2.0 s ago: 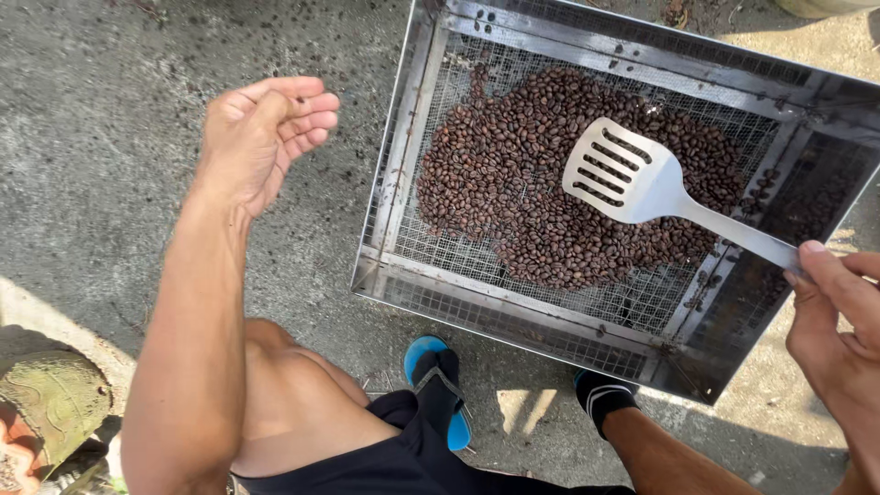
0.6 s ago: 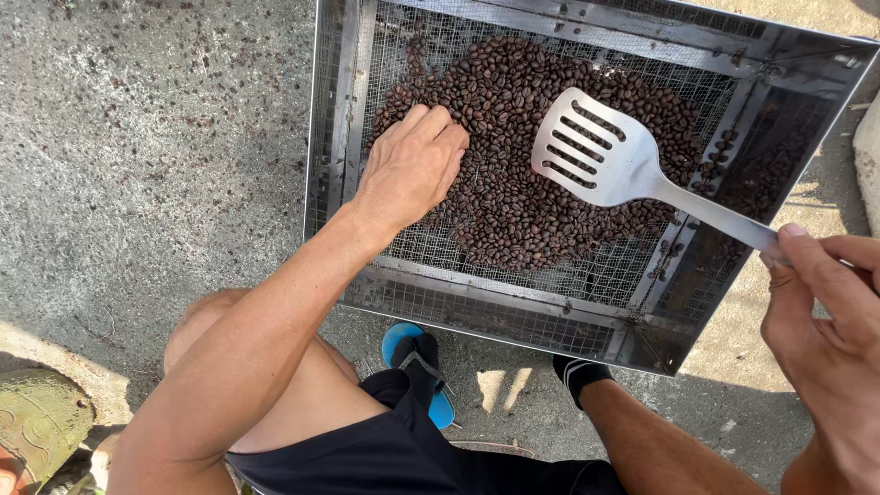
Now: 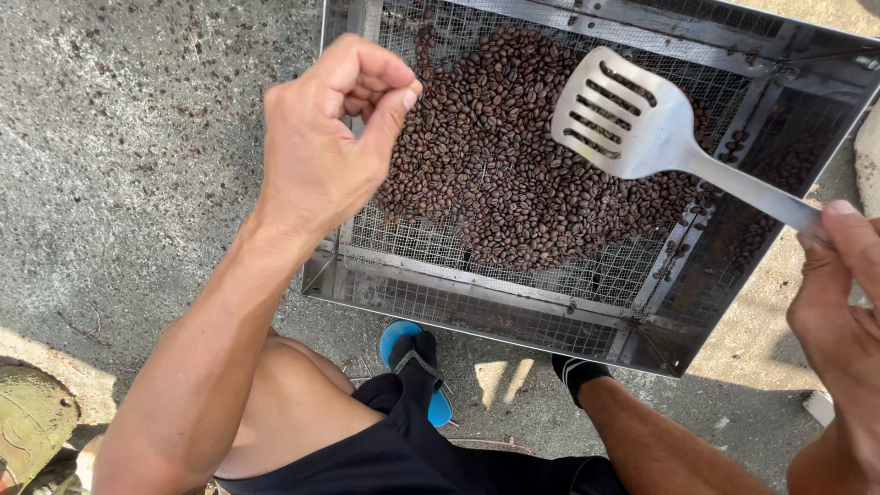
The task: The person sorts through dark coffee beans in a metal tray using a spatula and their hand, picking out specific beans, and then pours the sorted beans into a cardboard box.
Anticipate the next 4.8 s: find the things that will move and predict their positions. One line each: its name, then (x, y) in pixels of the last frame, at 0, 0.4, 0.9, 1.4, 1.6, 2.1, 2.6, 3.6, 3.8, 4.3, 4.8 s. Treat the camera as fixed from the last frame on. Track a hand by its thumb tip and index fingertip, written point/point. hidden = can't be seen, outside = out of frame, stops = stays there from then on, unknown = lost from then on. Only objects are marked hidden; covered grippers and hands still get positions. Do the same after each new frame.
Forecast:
slotted metal spatula: (667, 140) (673, 131) (678, 144) (674, 149) (673, 150) (678, 150) (614, 119) (642, 148) (559, 119) (689, 174) (679, 183)
left hand: (407, 92)/(404, 90) (427, 129)/(429, 114) (491, 65)/(503, 44) (500, 68)/(507, 53) (501, 71)/(512, 45) (507, 93)/(500, 48) (486, 83)/(485, 71) (294, 71)/(315, 89) (162, 34)/(204, 68) (103, 64)/(130, 128) (489, 122)/(491, 114)
right hand: (806, 245)/(824, 224) (810, 231)/(832, 212) (817, 241)/(839, 219) (810, 248)/(827, 226) (809, 245)/(826, 224) (810, 247)/(824, 226) (749, 200)/(755, 174) (765, 222)/(768, 204) (736, 188)/(737, 174) (823, 278)/(840, 261) (808, 277)/(834, 251)

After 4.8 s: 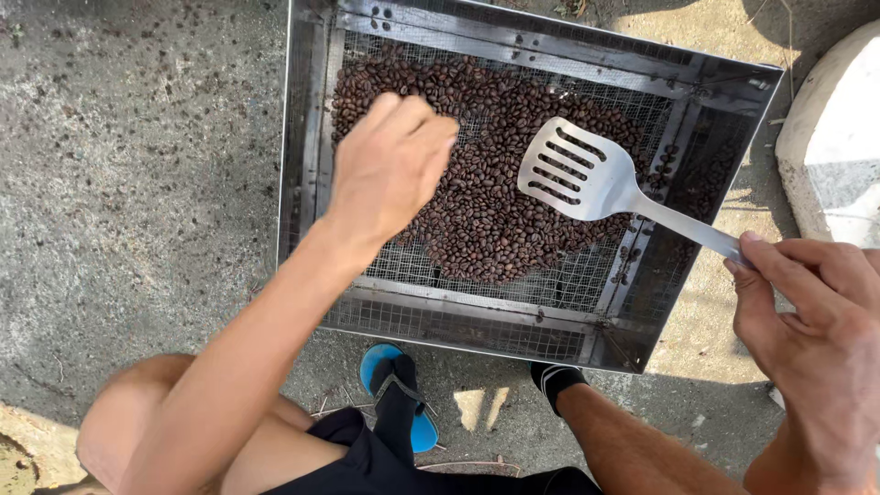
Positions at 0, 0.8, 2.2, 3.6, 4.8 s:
slotted metal spatula: (617, 188) (509, 198) (641, 194) (598, 211) (524, 228)
left hand: (438, 144)/(439, 136) (280, 104)/(276, 103) (490, 118)/(492, 99) (473, 115)/(475, 111) (370, 161)/(373, 144)
right hand: (736, 266)/(753, 241) (652, 223)/(642, 212) (771, 273)/(781, 254) (714, 267)/(716, 245) (650, 275)/(649, 258)

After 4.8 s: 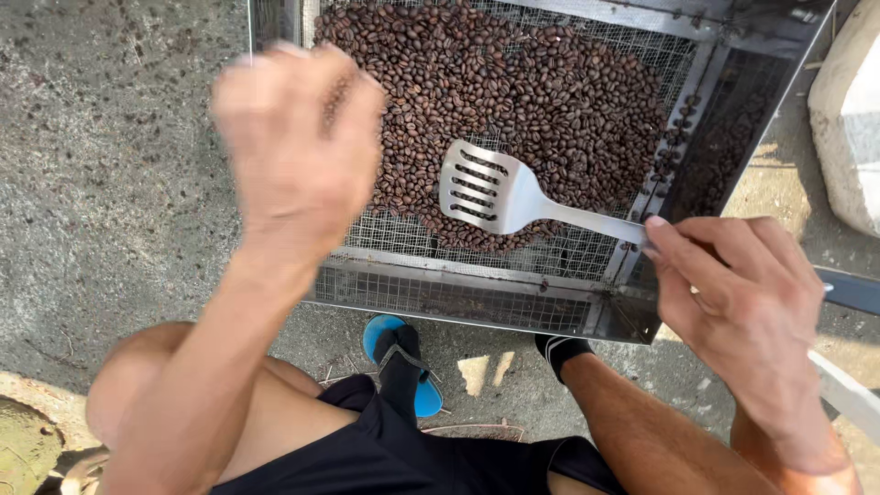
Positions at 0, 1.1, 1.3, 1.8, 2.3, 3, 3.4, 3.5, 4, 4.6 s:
slotted metal spatula: (528, 201) (574, 187) (563, 191) (566, 192) (539, 195) (594, 195) (646, 204) (662, 207) (669, 196) (622, 267)
left hand: (355, 126)/(357, 107) (425, 153)/(427, 149) (429, 160)/(432, 153) (438, 182)/(441, 180) (436, 182)/(430, 184) (450, 179)/(456, 161) (444, 180)/(447, 168) (436, 179)/(438, 172) (269, 96)/(287, 71) (161, 92)/(159, 91)
right hand: (666, 253)/(666, 235) (705, 246)/(710, 233) (695, 249)/(699, 234) (696, 250)/(698, 234) (675, 251)/(673, 229) (729, 274)/(735, 252) (782, 300)/(794, 283) (790, 294)/(802, 280) (794, 292)/(805, 273) (752, 330)/(763, 302)

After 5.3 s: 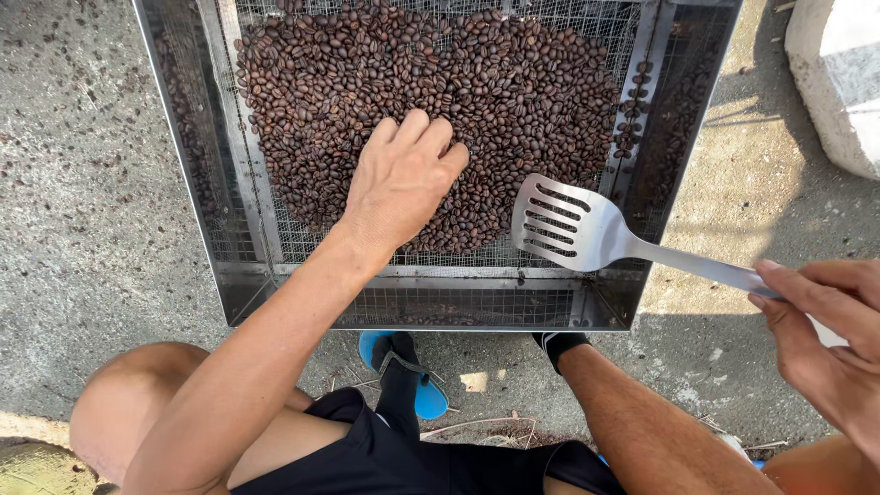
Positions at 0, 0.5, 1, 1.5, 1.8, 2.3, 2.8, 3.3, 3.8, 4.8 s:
slotted metal spatula: (612, 238) (538, 163) (587, 260) (619, 165) (568, 182) (581, 175) (602, 178) (619, 186) (636, 192) (631, 196)
left hand: (443, 166)/(449, 162) (361, 131)/(356, 133) (35, 157)/(54, 163) (16, 146)/(38, 156) (30, 150)/(39, 156) (44, 134)/(46, 159) (482, 142)/(480, 134) (472, 149)/(481, 139) (467, 145)/(465, 149) (428, 201)/(427, 204)
right hand: (760, 299)/(766, 271) (711, 238)/(715, 215) (733, 309)/(730, 278) (750, 241)/(759, 219) (716, 252)/(721, 227) (722, 244)/(726, 222) (743, 259)/(752, 235) (752, 267)/(764, 246) (770, 277)/(787, 255) (760, 277)/(771, 255)

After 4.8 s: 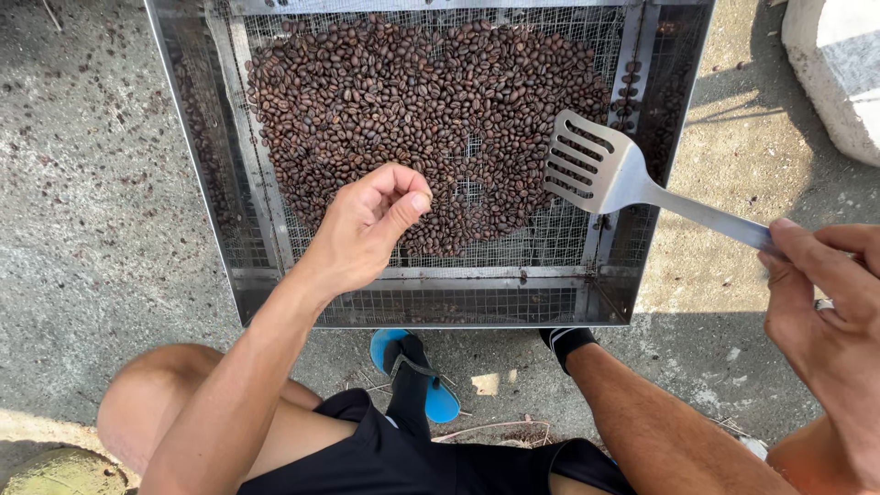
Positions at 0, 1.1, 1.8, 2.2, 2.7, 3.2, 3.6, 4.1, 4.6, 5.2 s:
slotted metal spatula: (633, 182) (628, 176) (628, 181) (528, 221) (620, 181) (538, 181) (645, 182) (643, 191) (632, 184) (634, 127)
right hand: (771, 257)/(781, 234) (762, 247)/(773, 225) (761, 260)/(776, 241) (686, 294)/(682, 261) (755, 272)/(769, 250) (715, 264)/(712, 241) (790, 274)/(807, 249) (781, 270)/(792, 248) (783, 278)/(781, 247) (788, 236)/(791, 204)

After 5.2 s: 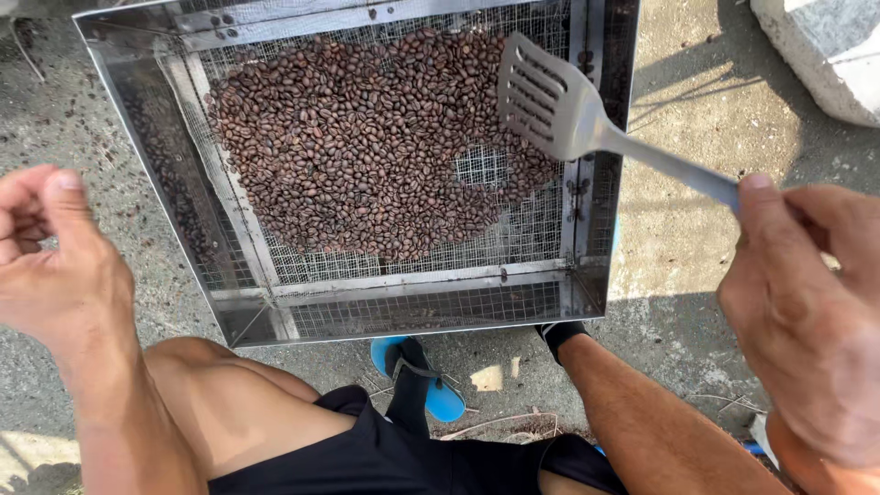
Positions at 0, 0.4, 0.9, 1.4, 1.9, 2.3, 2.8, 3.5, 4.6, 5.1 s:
slotted metal spatula: (588, 122) (623, 107) (654, 110) (605, 142) (639, 183) (641, 124) hidden hidden hidden hidden
metal mesh tray of coffee beans: (396, 151) (396, 151) (396, 151) (396, 151) (396, 151) (396, 151) (396, 151) (396, 151) (384, 157) (371, 195)
left hand: (58, 207)/(67, 201) (38, 211)/(85, 247) (47, 211)/(91, 237) (33, 244)/(67, 256) (57, 213)/(91, 257) (51, 211)/(81, 236) (122, 189)/(140, 183) (150, 179)/(138, 172) (220, 214)/(221, 222) (155, 312)/(159, 301)
right hand: (755, 221)/(751, 187) (791, 202)/(798, 180) (838, 239)/(834, 220) (781, 218)/(766, 198) (800, 294)/(809, 237) (844, 286)/(875, 234) outside outside (577, 254)/(554, 185) (620, 313)/(592, 235)

